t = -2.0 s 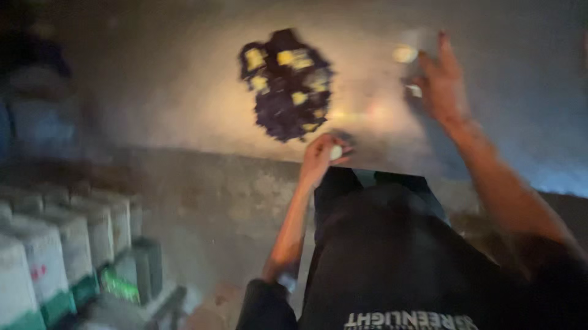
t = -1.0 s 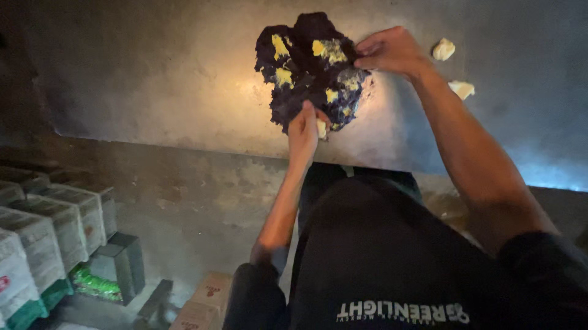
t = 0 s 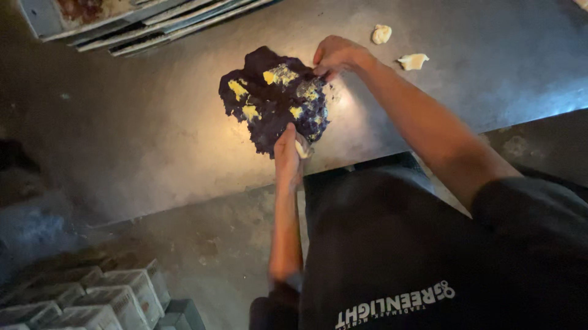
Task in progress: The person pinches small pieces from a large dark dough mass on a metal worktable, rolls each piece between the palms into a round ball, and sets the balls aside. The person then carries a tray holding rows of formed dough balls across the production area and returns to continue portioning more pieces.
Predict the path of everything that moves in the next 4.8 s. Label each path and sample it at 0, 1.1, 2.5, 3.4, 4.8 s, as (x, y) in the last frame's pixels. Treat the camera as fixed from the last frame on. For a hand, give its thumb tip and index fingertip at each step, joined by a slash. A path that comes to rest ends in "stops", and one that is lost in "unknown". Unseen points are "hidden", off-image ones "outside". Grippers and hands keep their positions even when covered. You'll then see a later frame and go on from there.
pale dough piece: (302, 147) (291, 152) (406, 83) (497, 52) (477, 56)
pinch of dark dough: hidden (318, 67) (499, 35) (500, 53) hidden
left hand: (287, 126)/(298, 145) (275, 124)/(283, 147) (412, 68)/(411, 66) (496, 50)/(498, 24) (478, 51)/(471, 34)
right hand: (309, 74)/(315, 73) (323, 75)/(319, 65) (481, 37)/(476, 20) (504, 47)/(497, 43) (485, 53)/(477, 40)

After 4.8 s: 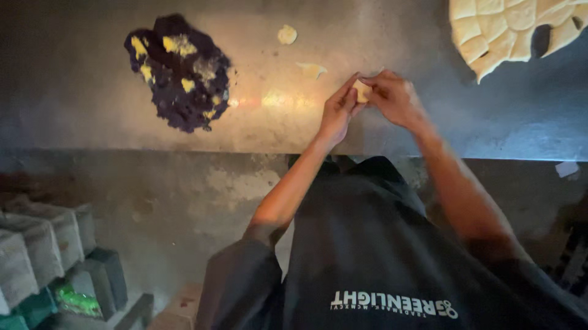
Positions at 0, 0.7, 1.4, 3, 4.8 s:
pale dough piece: (362, 91) (380, 89) (380, 90) (369, 90) hidden
left hand: (357, 86)/(361, 69) (369, 93)/(374, 81) (387, 89)/(385, 67) (266, 115)/(258, 92) (341, 91)/(349, 85)
right hand: (366, 90)/(363, 76) (374, 91)/(374, 84) (395, 90)/(387, 80) (385, 38)/(401, 6) (498, 36)/(518, 45)

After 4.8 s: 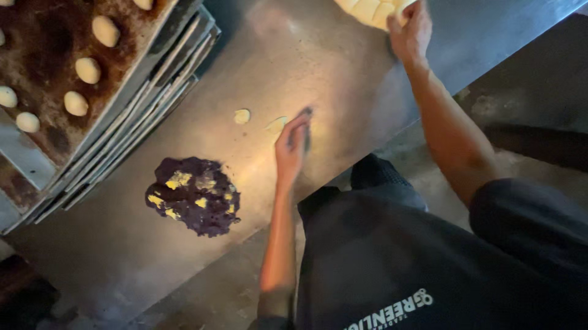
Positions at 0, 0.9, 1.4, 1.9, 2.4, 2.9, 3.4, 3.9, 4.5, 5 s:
pale dough piece: (401, 16) (281, 206) (239, 239) (218, 233) (219, 247) (254, 147) (301, 114) (323, 117) (322, 111) (322, 111)
pinch of dark dough: hidden hidden hidden hidden hidden (257, 151) (303, 116) (325, 118) hidden hidden
left hand: (300, 125)/(304, 115) (267, 202)/(276, 193) (221, 233)/(237, 228) (205, 230)/(218, 223) (195, 240)/(217, 239) (250, 152)/(247, 138) (300, 122)/(294, 108) (326, 119)/(316, 105) (326, 111)/(316, 95) (319, 107)/(305, 93)
right hand: outside (246, 159)/(238, 153) (232, 202)/(221, 204) (234, 194)/(222, 199) (236, 191)/(220, 195) (268, 148)/(258, 143) (307, 117)/(303, 106) (323, 111)/(313, 106) (320, 105)/(315, 101) (319, 114)/(306, 102)

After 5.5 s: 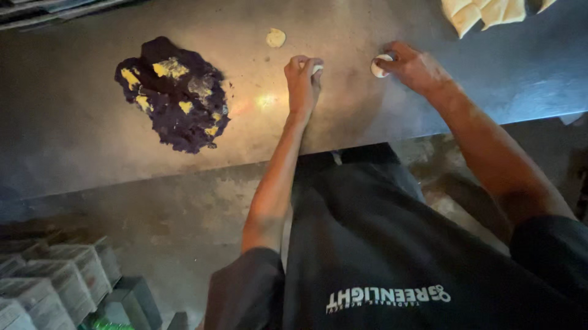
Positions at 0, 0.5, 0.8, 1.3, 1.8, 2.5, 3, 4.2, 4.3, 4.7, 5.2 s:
pale dough piece: (381, 66) (370, 68) (376, 69) (366, 75) hidden hidden hidden hidden hidden hidden hidden
pale dough piece: (315, 69) (279, 132) (266, 117) (281, 119) (262, 127) (248, 116) (264, 126) (168, 169) (164, 160) (147, 143) (152, 159)
left hand: (322, 67)/(324, 54) (285, 130)/(281, 123) (273, 117)/(271, 110) (287, 118)/(283, 110) (268, 128)/(265, 118) (253, 118)/(251, 110) (253, 121)/(262, 111) (152, 159)/(162, 156) (149, 152)/(157, 148) (129, 145)/(137, 139) (128, 155)/(147, 152)
right hand: (383, 67)/(373, 61) (374, 63)/(372, 59) (379, 34)/(377, 28) (378, 75)/(372, 63) (355, 80)/(350, 47) (372, 57)/(374, 46) (380, 10)/outside unknown

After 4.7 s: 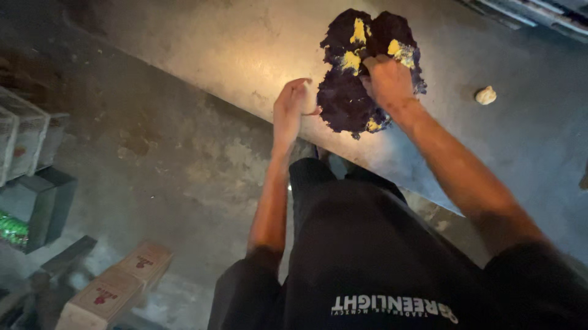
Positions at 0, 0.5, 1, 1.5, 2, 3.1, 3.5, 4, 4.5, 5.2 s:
pale dough piece: (308, 97) (297, 113) (342, 73) (507, 125) (486, 142) (459, 154) (478, 160) (489, 158) (487, 156) (518, 162)
pinch of dark dough: hidden (374, 70) (407, 87) hidden hidden hidden hidden hidden hidden hidden
left hand: (300, 89)/(306, 88) (287, 96)/(300, 104) (339, 60)/(343, 61) (517, 142)/(530, 119) (495, 141)/(507, 132) (458, 157)/(463, 126) (482, 160)/(491, 145) (494, 162)/(497, 147) (495, 154)/(499, 144) (490, 169)/(495, 159)
right hand: (364, 79)/(369, 64) (369, 79)/(377, 68) (419, 101)/(406, 83) (519, 134)/(531, 116) (495, 151)/(499, 150) (464, 151)/(466, 145) (497, 170)/(498, 163) (505, 168)/(511, 158) (504, 165)/(510, 156) (551, 145)/(553, 141)

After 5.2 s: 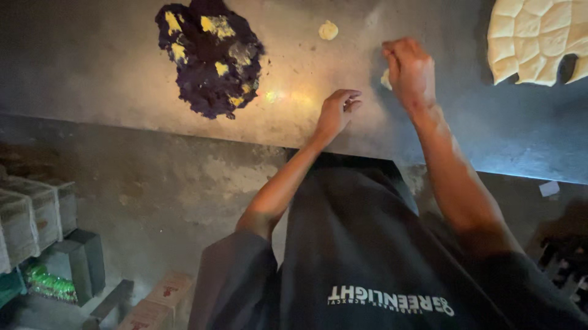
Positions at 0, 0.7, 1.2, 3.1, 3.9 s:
pale dough piece: (387, 80) (346, 86) (321, 61) hidden hidden
left hand: (365, 97)/(365, 87) (341, 82)/(348, 65) (310, 70)/(314, 55) (216, 76)/(223, 66) (401, 130)/(402, 130)
right hand: (384, 49)/(381, 45) (336, 88)/(338, 66) (317, 71)/(318, 63) (534, 52)/(552, 54) (463, 139)/(460, 138)

